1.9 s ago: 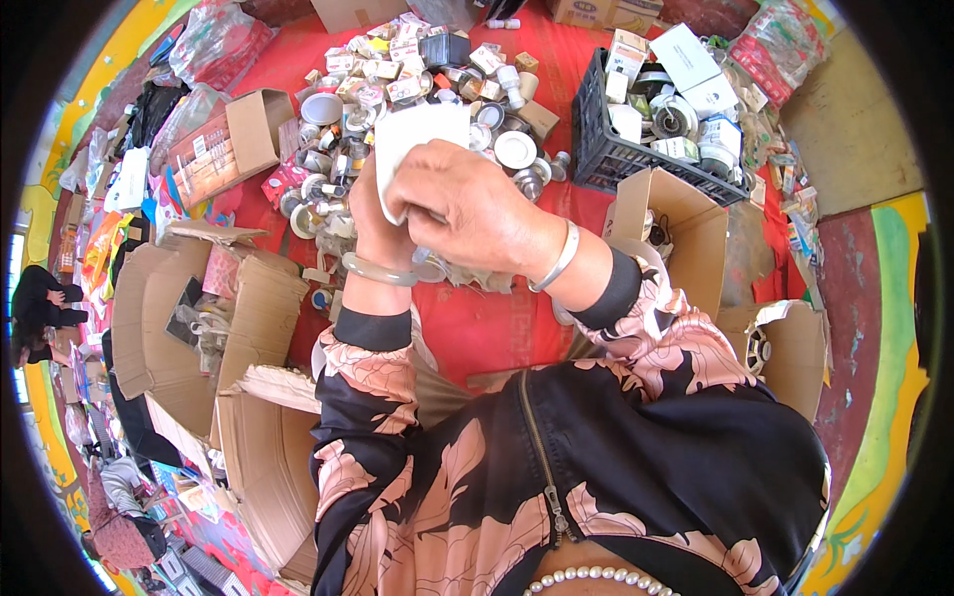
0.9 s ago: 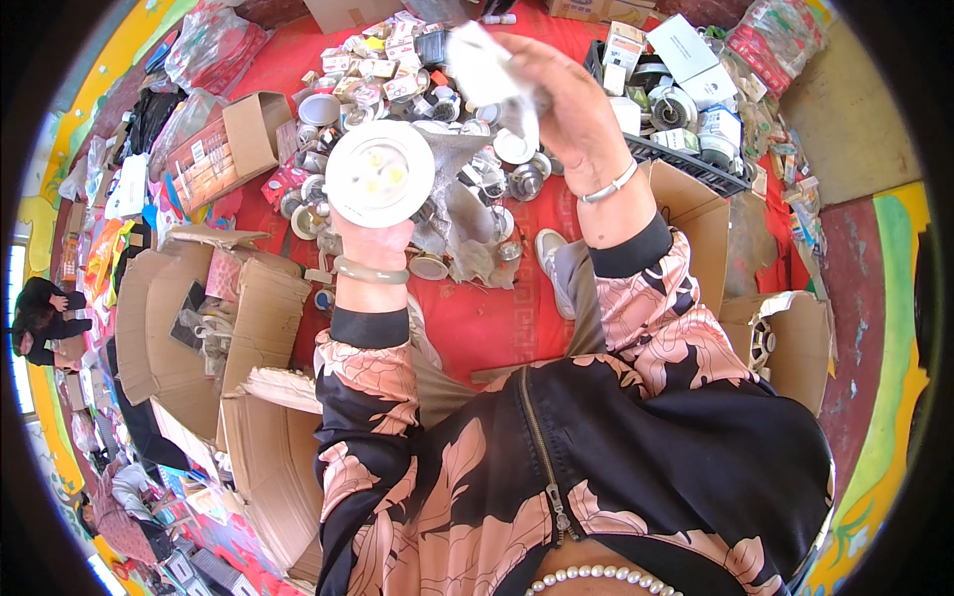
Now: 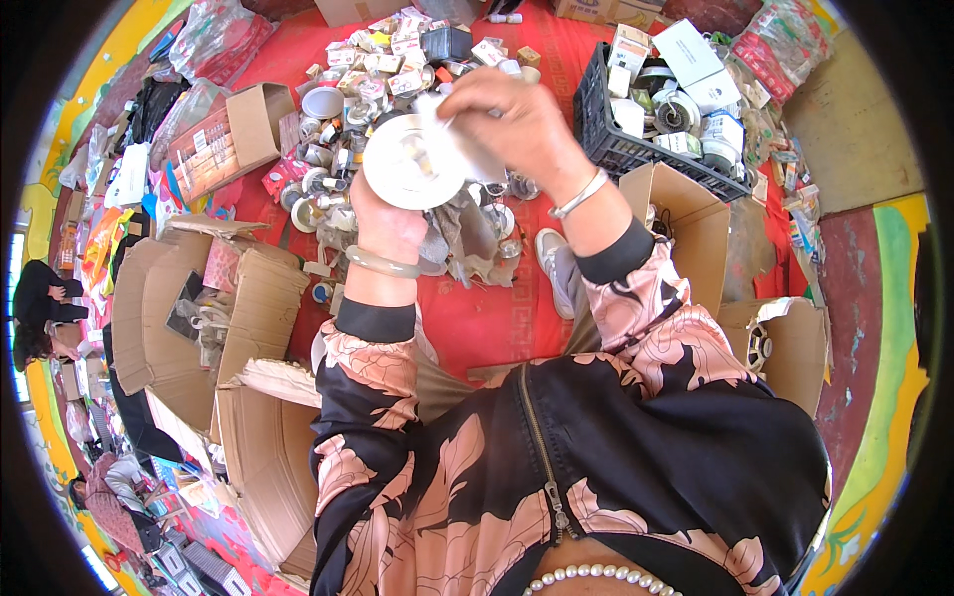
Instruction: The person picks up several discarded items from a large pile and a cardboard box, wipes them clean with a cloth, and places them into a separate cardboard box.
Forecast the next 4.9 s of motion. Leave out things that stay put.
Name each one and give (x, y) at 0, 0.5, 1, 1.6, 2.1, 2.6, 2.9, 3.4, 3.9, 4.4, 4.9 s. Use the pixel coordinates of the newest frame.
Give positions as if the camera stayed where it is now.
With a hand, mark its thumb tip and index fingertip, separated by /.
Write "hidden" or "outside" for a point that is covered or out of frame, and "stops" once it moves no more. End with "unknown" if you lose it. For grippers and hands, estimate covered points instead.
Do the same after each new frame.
round white downlight with black back: (411, 161) (361, 155) (348, 150) (419, 152) (402, 159) (418, 174) (404, 158) (416, 130) (438, 110) (444, 139) (445, 143)
grey cleaning rag: (465, 226) (439, 208) (438, 199) (453, 97) (447, 198) (421, 155) (465, 187) (468, 146) (493, 107) (496, 109) (496, 115)
white wipe sheet: (465, 146) (463, 160) (506, 208) (527, 180) (545, 209) (509, 221) (557, 205) (512, 189) (518, 168) (533, 176) (535, 174)
left hand: (375, 141)/(399, 123) (350, 143)/(373, 122) (335, 144)/(356, 119) (351, 131)/(386, 115) (365, 139)/(394, 122) (383, 142)/(411, 129) (370, 141)/(401, 129) (366, 129)/(398, 127) (404, 130)/(402, 105) (448, 166)/(432, 115) (437, 163)/(429, 119)
right hand: (463, 124)/(447, 118) (460, 129)/(441, 122) (430, 178)/(431, 116) (460, 117)/(455, 75) (494, 174)/(445, 180) (455, 157)/(414, 142) (501, 169)/(459, 162) (448, 124)/(453, 107) (481, 90)/(472, 84) (474, 107)/(471, 100) (480, 107)/(473, 105)

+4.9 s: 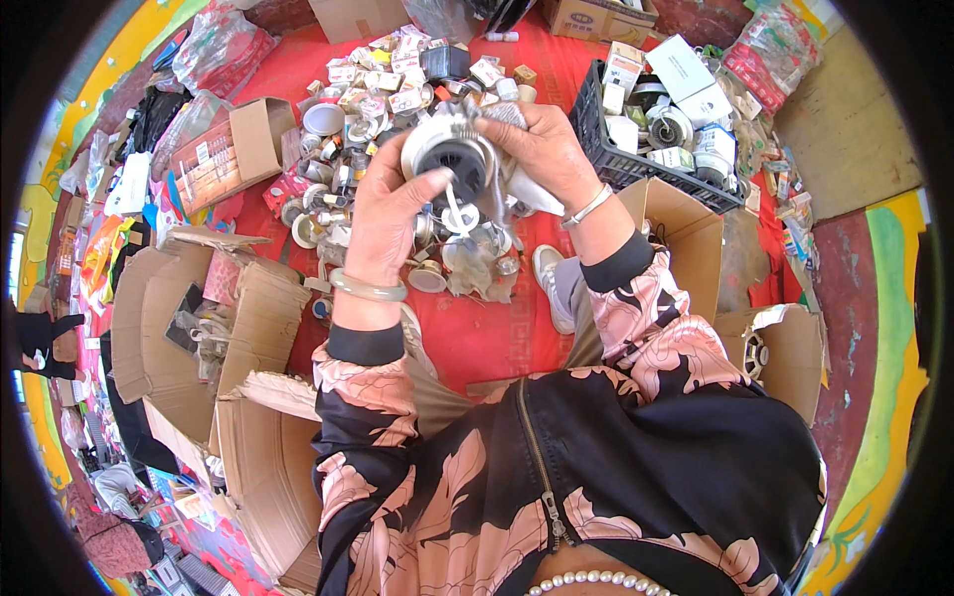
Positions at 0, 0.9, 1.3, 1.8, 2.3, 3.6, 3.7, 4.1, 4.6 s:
round white downlight with black back: (449, 161) (464, 178) (468, 190) (460, 196) (492, 234) (440, 132) (437, 134) (454, 149) (427, 156)
grey cleaning rag: (496, 134) (508, 153) (499, 155) (507, 166) (475, 165) (491, 137) (489, 138) (513, 128) (533, 105)
white wipe sheet: (534, 191) (561, 198) (565, 202) (570, 201) hidden (505, 190) (508, 192) (538, 191) (578, 160)
left hand: (442, 180)/(434, 138) (461, 207)/(451, 153) (464, 222)/(463, 171) (452, 220)/(456, 167) (476, 251)/(474, 222) (428, 162)/(415, 123) (429, 166)/(411, 123) (451, 191)/(423, 119) (426, 192)/(404, 146)
right hand: (481, 126)/(475, 124) (500, 153)/(484, 129) (501, 170)/(485, 151) (502, 167)/(490, 149) (492, 193)/(480, 179) (487, 120)/(482, 125) (484, 125)/(485, 130) (495, 129)/(492, 117) (541, 98)/(541, 86)

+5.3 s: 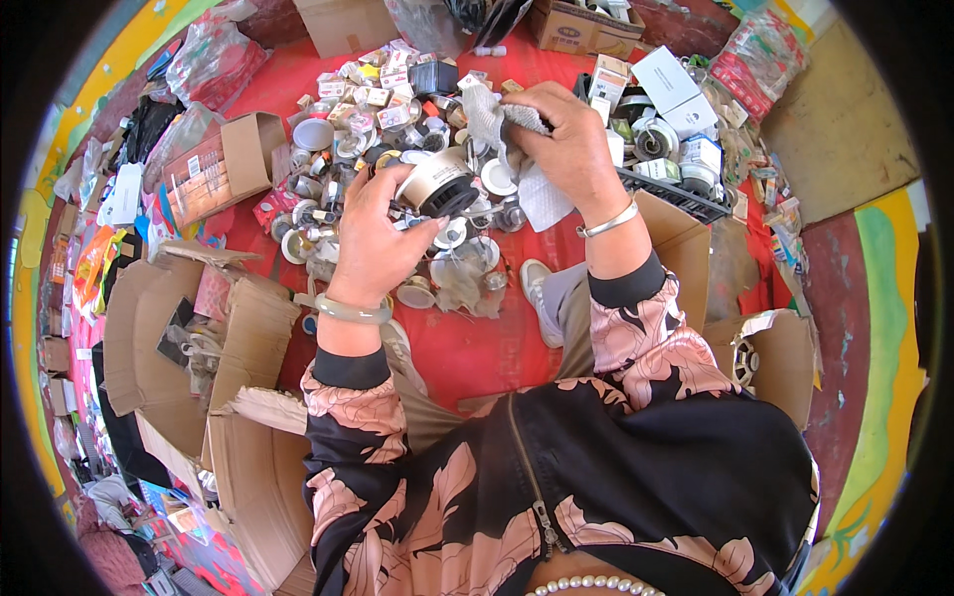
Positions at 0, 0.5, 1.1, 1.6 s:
round white downlight with black back: (438, 185) (398, 158) (458, 168) (818, 314)
grey cleaning rag: (492, 122) (492, 147) (478, 278) (791, 358)
white wipe sheet: (543, 198) (545, 196) (564, 299) (810, 393)
left hand: (437, 218)/(416, 174) (382, 190)/(373, 154) (407, 201)/(439, 147) (413, 224)/(444, 207)
right hand: (512, 138)/(499, 112) (543, 123)/(528, 115) (497, 215)/(496, 200) (805, 349)/(817, 335)

